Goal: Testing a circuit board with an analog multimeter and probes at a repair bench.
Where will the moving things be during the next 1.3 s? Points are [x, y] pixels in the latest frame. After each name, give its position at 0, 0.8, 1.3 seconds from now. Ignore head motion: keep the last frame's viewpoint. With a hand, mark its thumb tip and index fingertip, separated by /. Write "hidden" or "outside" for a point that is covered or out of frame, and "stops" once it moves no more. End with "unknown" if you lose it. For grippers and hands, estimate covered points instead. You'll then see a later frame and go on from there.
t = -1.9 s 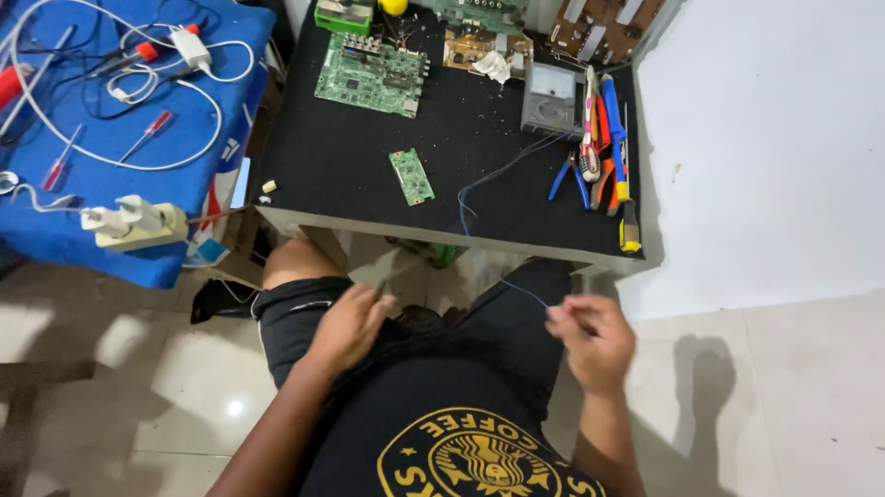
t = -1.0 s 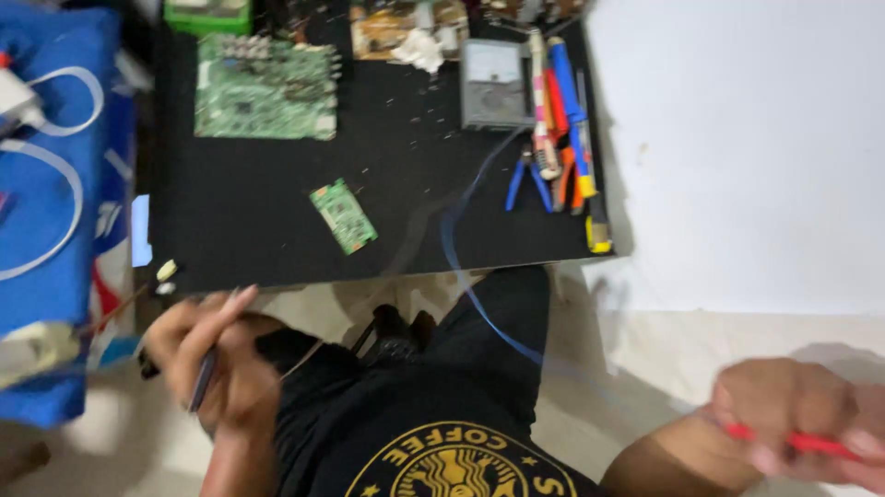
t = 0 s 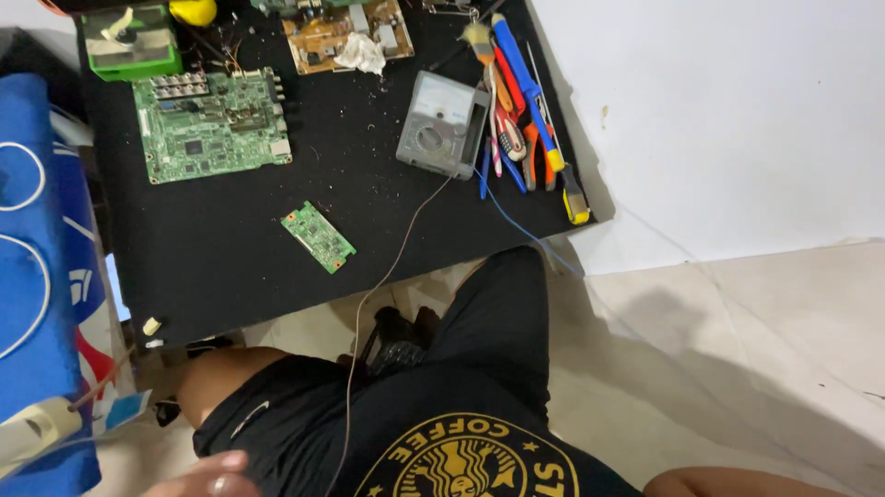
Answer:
red test probe with blue lead: hidden [417, 263] [366, 255]
black test probe with brown lead: [219, 486] [344, 385] [300, 351]
left hand: [233, 481]/[257, 436] [361, 388]/[396, 357] [320, 331]/[330, 306]
right hand: [767, 274]/[801, 256] [384, 271]/[386, 224] [332, 288]/[344, 225]

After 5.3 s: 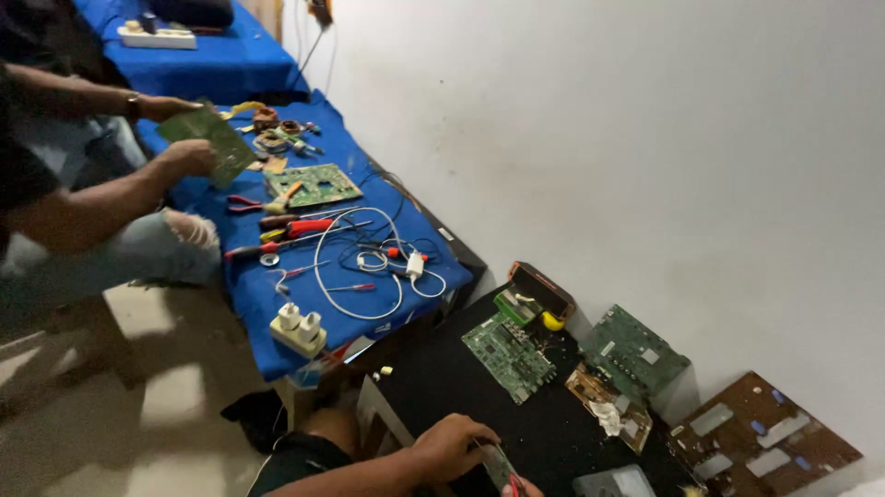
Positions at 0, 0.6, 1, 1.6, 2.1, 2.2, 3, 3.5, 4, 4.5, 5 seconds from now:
black test probe with brown lead: hidden [476, 440] [477, 441] [471, 451] [487, 468] [489, 468] stops
left hand: [492, 449]/[501, 445] [493, 445]/[503, 440] [496, 446]/[504, 440] [486, 460]/[495, 451] [501, 479]/[507, 470] [504, 480]/[510, 473] [505, 482]/[511, 481] stops

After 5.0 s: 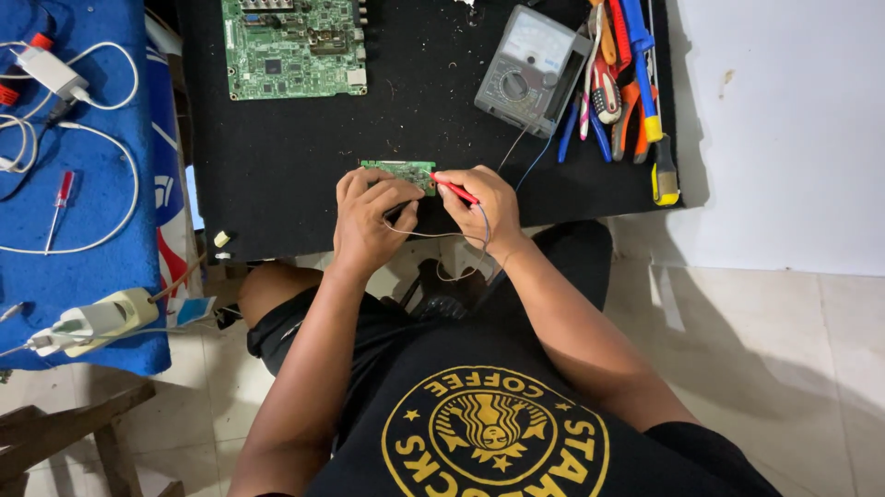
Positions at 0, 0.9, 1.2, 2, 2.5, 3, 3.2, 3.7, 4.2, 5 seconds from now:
black test probe with brown lead: [397, 208] [396, 209] [396, 209] [376, 201] [382, 200] [379, 195] [378, 193] [374, 194] stops
left hand: [414, 199]/[419, 194] [413, 199]/[421, 193] [414, 200]/[420, 195] [389, 192]/[395, 187] [397, 190]/[399, 182] [392, 186]/[394, 183] [392, 185]/[394, 183] [388, 184]/[390, 181] stops
right hand: [441, 185]/[436, 178] [439, 186]/[435, 179] [439, 186]/[435, 179] [444, 181]/[442, 174] [444, 198]/[445, 192] [437, 201]/[435, 192] stops

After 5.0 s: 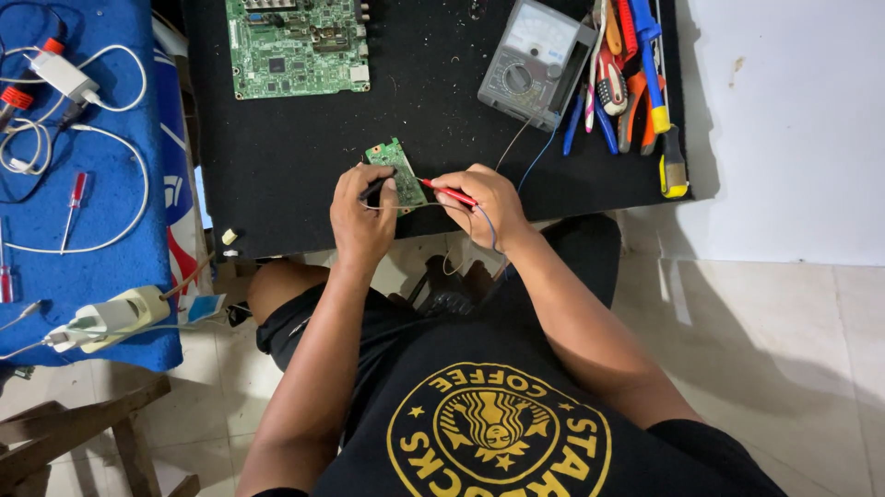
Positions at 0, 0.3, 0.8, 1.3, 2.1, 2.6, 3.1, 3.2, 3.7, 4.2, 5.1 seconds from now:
red test probe with blue lead: [449, 193] [451, 192] [451, 190] [452, 191] [452, 192] [452, 191] [453, 191] [453, 191] [468, 164] [452, 191] [449, 192]
black test probe with brown lead: [373, 188] [384, 186] [390, 183] stops
left hand: [388, 180]/[389, 172] [399, 179]/[389, 155] [409, 184]/[381, 146] [408, 186]/[386, 153] stops
right hand: [436, 195]/[432, 184] [439, 194]/[435, 181] [439, 194]/[435, 181] [440, 194]/[435, 182] [439, 193]/[434, 181] [439, 194]/[435, 183] [439, 192]/[435, 180] [439, 192]/[435, 179] [434, 183]/[450, 144] [433, 184]/[432, 154] [430, 189]/[430, 143]

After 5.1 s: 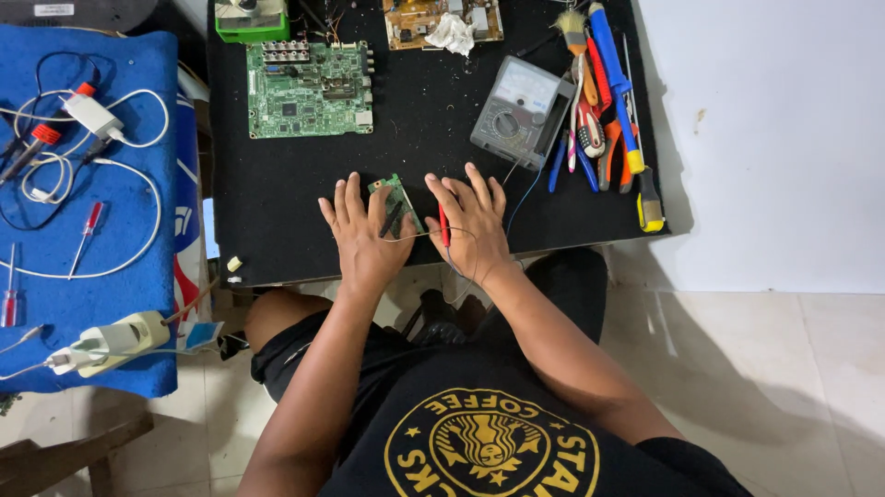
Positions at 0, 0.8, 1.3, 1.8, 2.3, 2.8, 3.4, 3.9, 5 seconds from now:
red test probe with blue lead: [444, 224] [447, 219] [453, 220] [439, 228] [440, 234] [438, 241] [450, 231] [452, 221] [443, 224]
black test probe with brown lead: [391, 220] [391, 219] [380, 222] [360, 221] [356, 219] [343, 215] [342, 216] [378, 230] [361, 229]
left hand: [406, 217]/[387, 188] [406, 218]/[386, 189] [395, 209]/[386, 201] [380, 207]/[369, 200] [366, 203]/[365, 193] [352, 203]/[359, 183] [353, 208]/[361, 194] [398, 233]/[380, 226] [364, 208]/[366, 197]
right hand: [426, 220]/[427, 178] [425, 220]/[439, 174] [434, 223]/[445, 211] [429, 230]/[426, 217] [426, 232]/[422, 223] [426, 246]/[422, 238] [435, 234]/[432, 225] [440, 222]/[436, 209] [432, 224]/[426, 212]

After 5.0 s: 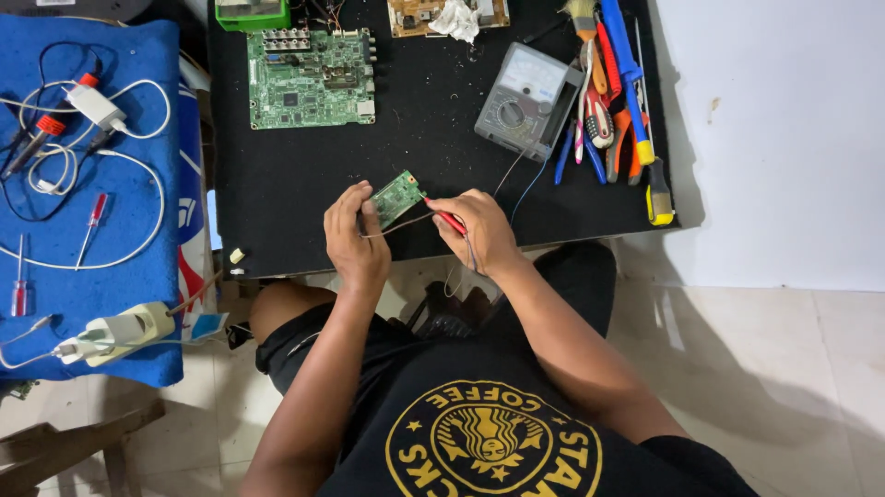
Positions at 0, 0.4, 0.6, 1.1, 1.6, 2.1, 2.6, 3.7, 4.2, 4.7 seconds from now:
black test probe with brown lead: [362, 222] [354, 222] [355, 223] [368, 213] [368, 215] [374, 210] stops
left hand: [365, 201]/[367, 190] [362, 205]/[362, 186] [367, 205]/[369, 193] [392, 207]/[383, 201] [385, 206]/[379, 199] [390, 203]/[383, 197] [396, 203]/[392, 197] stops

